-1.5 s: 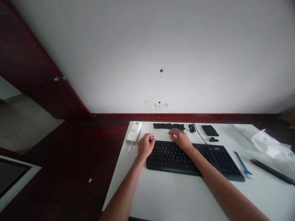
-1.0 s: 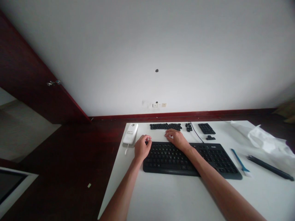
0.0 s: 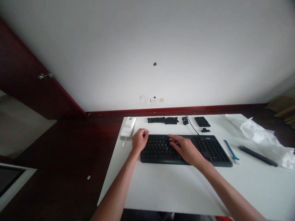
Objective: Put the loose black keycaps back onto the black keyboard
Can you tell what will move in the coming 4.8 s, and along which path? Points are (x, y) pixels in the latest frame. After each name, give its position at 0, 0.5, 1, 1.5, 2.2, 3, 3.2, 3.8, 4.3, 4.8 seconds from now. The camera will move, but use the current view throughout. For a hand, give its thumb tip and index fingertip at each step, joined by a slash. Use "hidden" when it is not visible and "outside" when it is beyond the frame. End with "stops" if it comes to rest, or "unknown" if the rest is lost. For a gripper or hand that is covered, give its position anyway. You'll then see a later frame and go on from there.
black keycap: (171, 141) (170, 147) (166, 148) (166, 148) hidden hidden hidden hidden hidden hidden
left hand: (146, 132)/(149, 133) (146, 133)/(149, 133) (146, 132)/(149, 133) (146, 133)/(149, 133) (147, 133)/(149, 133) (147, 131)/(148, 132) (147, 126)/(147, 128) stops
right hand: (171, 142)/(166, 137) (172, 149)/(168, 147) (168, 148)/(164, 147) (168, 149)/(166, 149) (170, 147)/(166, 143) (166, 140)/(167, 139) (171, 120)/(166, 119) (174, 121)/(167, 121) (171, 123)/(166, 125) (167, 127)/(164, 126)

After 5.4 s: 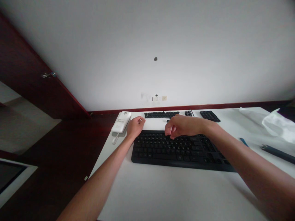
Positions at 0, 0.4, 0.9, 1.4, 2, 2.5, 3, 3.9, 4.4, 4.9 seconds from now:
black keycap: (168, 136) (169, 144) (168, 145) (168, 146) hidden hidden hidden hidden hidden hidden
right hand: (172, 137)/(167, 136) (173, 147)/(169, 145) (173, 146)/(170, 146) (174, 146)/(170, 147) (174, 147)/(171, 149) (174, 145)/(169, 148) stops

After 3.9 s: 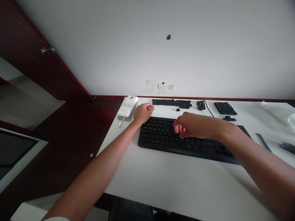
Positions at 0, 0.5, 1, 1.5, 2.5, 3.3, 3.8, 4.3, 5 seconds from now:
black keycap: (178, 110) (178, 110) (178, 110) (178, 110) (178, 110) (178, 110) (183, 116) (183, 133) hidden
right hand: (183, 136)/(178, 136) (183, 136)/(179, 136) (182, 135)/(178, 135) (184, 131)/(179, 135) (183, 137)/(180, 130) (182, 111)/(175, 110) (189, 119)/(180, 115) (191, 137)/(181, 134) (188, 137)/(185, 138)

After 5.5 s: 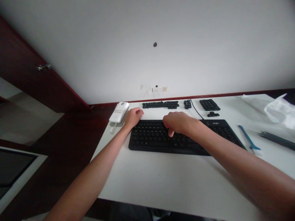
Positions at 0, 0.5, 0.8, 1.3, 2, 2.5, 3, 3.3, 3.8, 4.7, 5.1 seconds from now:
black keycap: (170, 107) (170, 107) (170, 108) (169, 110) (169, 110) (168, 120) (175, 133) (174, 135) hidden hidden hidden
right hand: (174, 135)/(169, 130) (179, 105)/(174, 106) (178, 107)/(169, 106) (174, 110)/(169, 111) (171, 110)/(165, 110) (172, 122)/(166, 121) (180, 136)/(173, 135) (179, 137)/(173, 135) (179, 134)/(174, 136) (178, 135)/(171, 132) (182, 108)/(175, 109)

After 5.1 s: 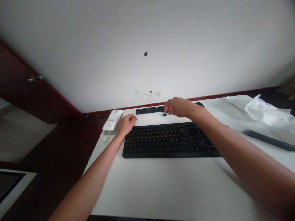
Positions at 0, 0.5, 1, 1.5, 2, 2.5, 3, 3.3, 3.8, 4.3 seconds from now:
black keycap: (165, 115) (164, 115) (169, 124) (172, 136) (170, 138) hidden hidden hidden hidden hidden
right hand: (172, 112)/(166, 114) (168, 115)/(161, 116) (174, 125)/(167, 125) (177, 136)/(171, 138) (178, 138)/(170, 139) (176, 140)/(171, 136) (177, 137)/(168, 134) (177, 139)/(168, 134) (176, 138)/(168, 133) (174, 140)/(172, 132)

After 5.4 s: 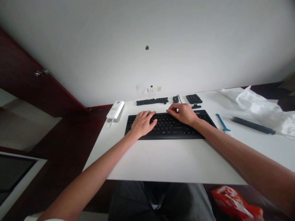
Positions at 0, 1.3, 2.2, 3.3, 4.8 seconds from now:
black keycap: (165, 103) (168, 107) (173, 122) (172, 124) hidden
left hand: (156, 119)/(156, 113) (155, 119)/(155, 113) (155, 119)/(155, 112) (155, 119)/(155, 112) (172, 136)/(175, 125)
right hand: (168, 110)/(169, 111) (168, 108)/(165, 105) (172, 123)/(169, 122) (172, 124)/(170, 125) (169, 110)/(169, 111)

